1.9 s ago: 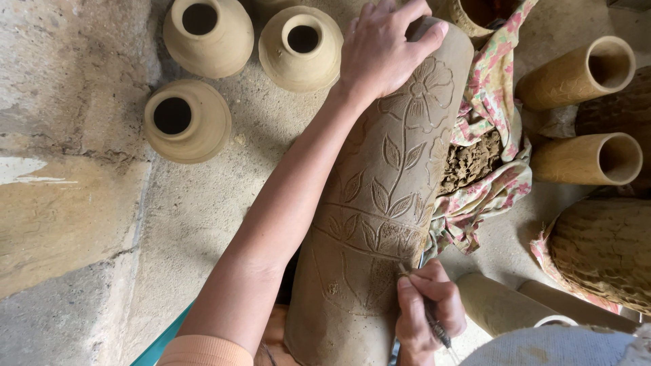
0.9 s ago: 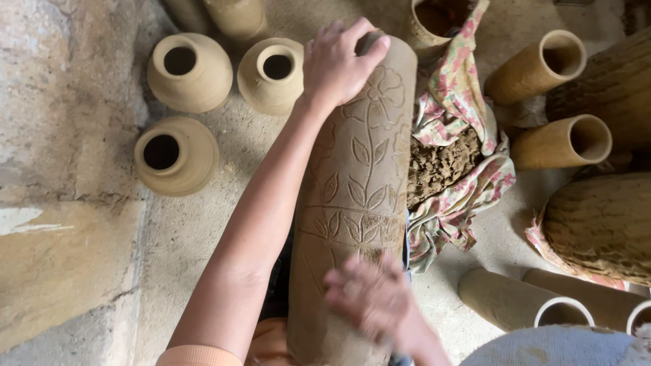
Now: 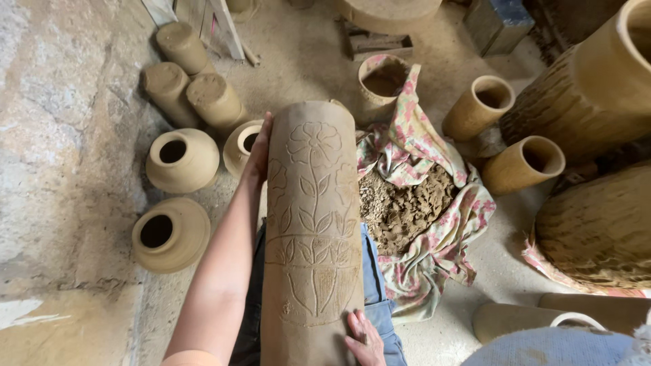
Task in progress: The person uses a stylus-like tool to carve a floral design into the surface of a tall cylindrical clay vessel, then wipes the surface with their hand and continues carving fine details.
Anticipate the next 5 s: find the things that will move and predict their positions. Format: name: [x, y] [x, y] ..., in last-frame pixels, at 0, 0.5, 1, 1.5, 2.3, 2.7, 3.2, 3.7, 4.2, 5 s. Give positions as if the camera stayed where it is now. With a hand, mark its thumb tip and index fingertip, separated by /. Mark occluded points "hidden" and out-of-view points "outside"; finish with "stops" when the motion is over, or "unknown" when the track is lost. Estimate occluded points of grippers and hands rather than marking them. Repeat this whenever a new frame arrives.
tall carved clay cylinder vase: [312, 232] [317, 230] [310, 228] [314, 221] [317, 220] stops
metal carving stylus: hidden hidden [411, 288] [388, 283] [393, 289] [394, 295] [394, 296] [395, 299] [393, 305] [389, 322]
left hand: [270, 114]/[283, 118] [284, 104]/[279, 123] [297, 112]/[289, 123] [300, 110]/[290, 128] [302, 110]/[289, 130] [302, 109]/[291, 128] [302, 109]/[293, 126] stops
right hand: [346, 338]/[348, 329] [397, 317]/[394, 295] [383, 283]/[389, 277] [367, 278]/[371, 273] [372, 284]/[376, 280] [369, 292]/[372, 286] [374, 290]/[376, 287] [374, 296]/[376, 291] [373, 302]/[377, 298] [367, 312]/[372, 306]

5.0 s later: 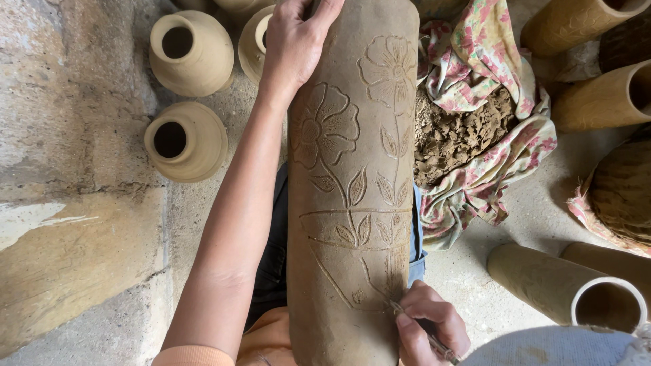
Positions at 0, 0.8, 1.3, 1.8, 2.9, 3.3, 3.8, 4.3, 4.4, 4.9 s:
metal carving stylus: [432, 341] [426, 344] [424, 340] [419, 341] [409, 343] [405, 347] [443, 302] [438, 317] [440, 302] [443, 310]
left hand: outside/[330, 21] outside/[331, 17] outside/[338, 6] outside/[336, 12] [340, 2]/[335, 8] [340, 1]/[335, 7] outside [342, 6]/[335, 2] [343, 10]/[336, 7] [340, 4]/[336, 13]
right hand: [402, 317]/[412, 315] [395, 313]/[404, 316] [400, 315]/[408, 316] [393, 313]/[400, 316] [379, 318]/[385, 322] [376, 319]/[385, 321] [413, 282]/[422, 279] [404, 299]/[408, 302] [410, 286]/[417, 285] [416, 294]/[420, 290]

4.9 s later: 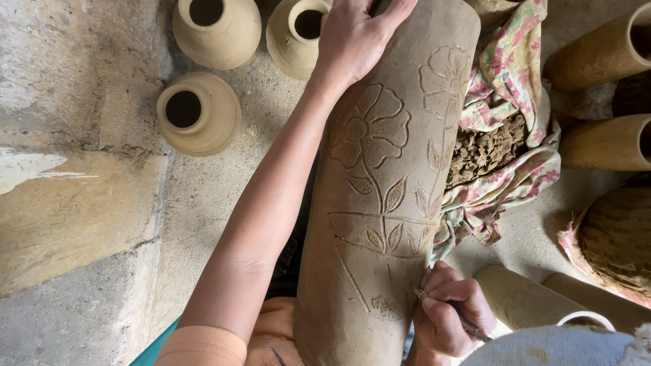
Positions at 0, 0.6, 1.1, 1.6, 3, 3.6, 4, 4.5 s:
metal carving stylus: [462, 319] [463, 318] [461, 325] [462, 320] [449, 317] [449, 311] [444, 313] [446, 307]
left hand: outside/[399, 7] [412, 1]/[393, 18] [411, 1]/[394, 16] [409, 3]/[395, 15] outside outside outside outside
right hand: [435, 300]/[441, 297] [435, 300]/[441, 295] [430, 306]/[438, 301] [435, 294]/[438, 297] [422, 294]/[424, 290] [419, 283]/[423, 276] [415, 283]/[419, 275] [417, 277]/[423, 271]

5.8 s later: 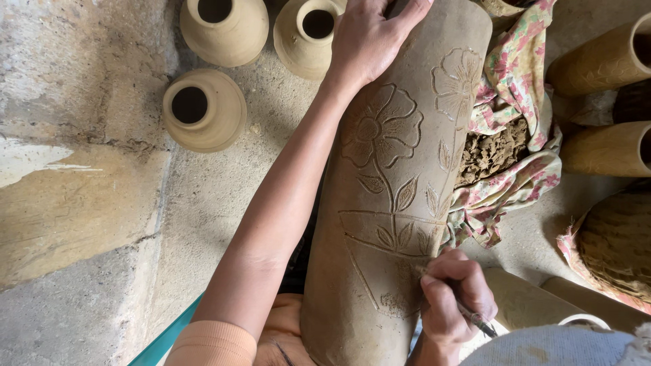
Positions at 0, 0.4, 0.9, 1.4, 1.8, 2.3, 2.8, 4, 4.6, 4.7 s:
tall carved clay cylinder vase: [390, 180] [390, 182] [392, 181] [394, 179] [390, 177] [391, 176] [393, 177] [402, 189] [408, 185] [407, 185]
metal carving stylus: [463, 308] [464, 306] [473, 302] [472, 324] [470, 331] [461, 322] [462, 329] [491, 304] [480, 305] [478, 319]
left hand: [428, 4]/outside [428, 5]/outside [431, 1]/[417, 2] outside/[414, 1] outside/[397, 22] outside/[401, 11] outside/[401, 19] [459, 0]/[435, 2] outside/[436, 5] outside/[437, 3]
right hand: [436, 281]/[437, 277] [438, 283]/[438, 280] [440, 280]/[444, 277] [436, 303]/[441, 296] [435, 305]/[439, 301] [430, 297]/[436, 296] [427, 298]/[431, 295] [455, 276]/[460, 270] [448, 277]/[451, 275] [438, 296]/[440, 298]

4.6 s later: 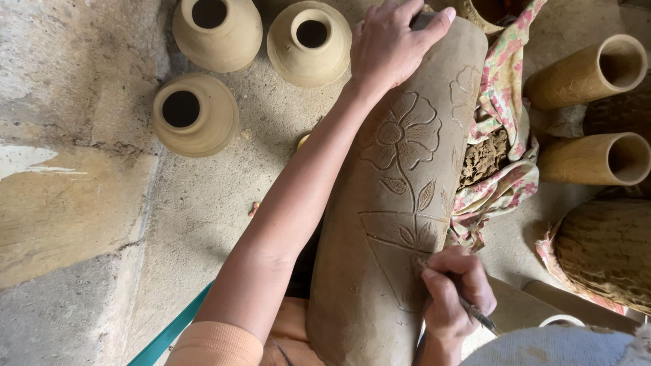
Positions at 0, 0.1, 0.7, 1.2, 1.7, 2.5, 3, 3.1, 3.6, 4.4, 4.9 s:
metal carving stylus: [464, 303] [463, 316] [461, 304] [468, 314] [465, 322] [456, 306] [467, 303] [456, 304] [452, 319] [451, 318] [463, 308]
right hand: [434, 277]/[437, 275] [425, 295]/[428, 297] [434, 281]/[439, 279] [438, 296]/[440, 292] [434, 303]/[436, 299] [427, 281]/[430, 277] [438, 279]/[439, 279] [433, 276]/[432, 278] [426, 292]/[425, 294] [427, 299]/[429, 299] [434, 283]/[439, 280]

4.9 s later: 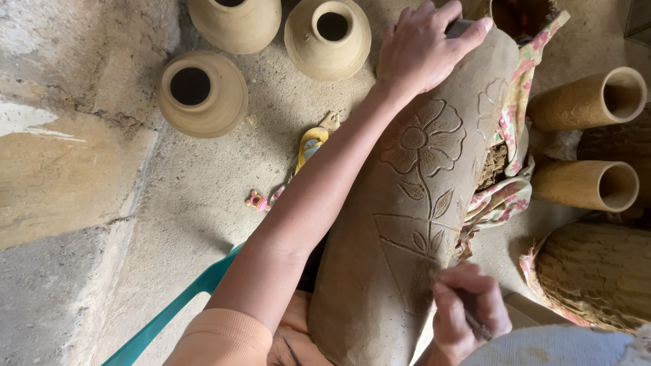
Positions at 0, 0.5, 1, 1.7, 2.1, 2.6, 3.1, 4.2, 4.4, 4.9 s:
metal carving stylus: [469, 316] [457, 317] [465, 312] [469, 310] [473, 302] [468, 325] [475, 306] [477, 307] [478, 305] [475, 299]
left hand: [486, 29]/[452, 37] [488, 28]/[458, 29] [493, 26]/[464, 9] [494, 29]/[465, 10] [495, 28]/[466, 9] [493, 28]/[466, 12] [492, 27]/[466, 11] stops
right hand: [441, 289]/[448, 287] [437, 285]/[435, 288] [445, 281]/[441, 281] [444, 285]/[443, 280] [448, 280]/[450, 278] [439, 300]/[442, 297] [448, 284]/[448, 284] [449, 279]/[444, 274] [446, 276]/[445, 269] [449, 274]/[448, 270]

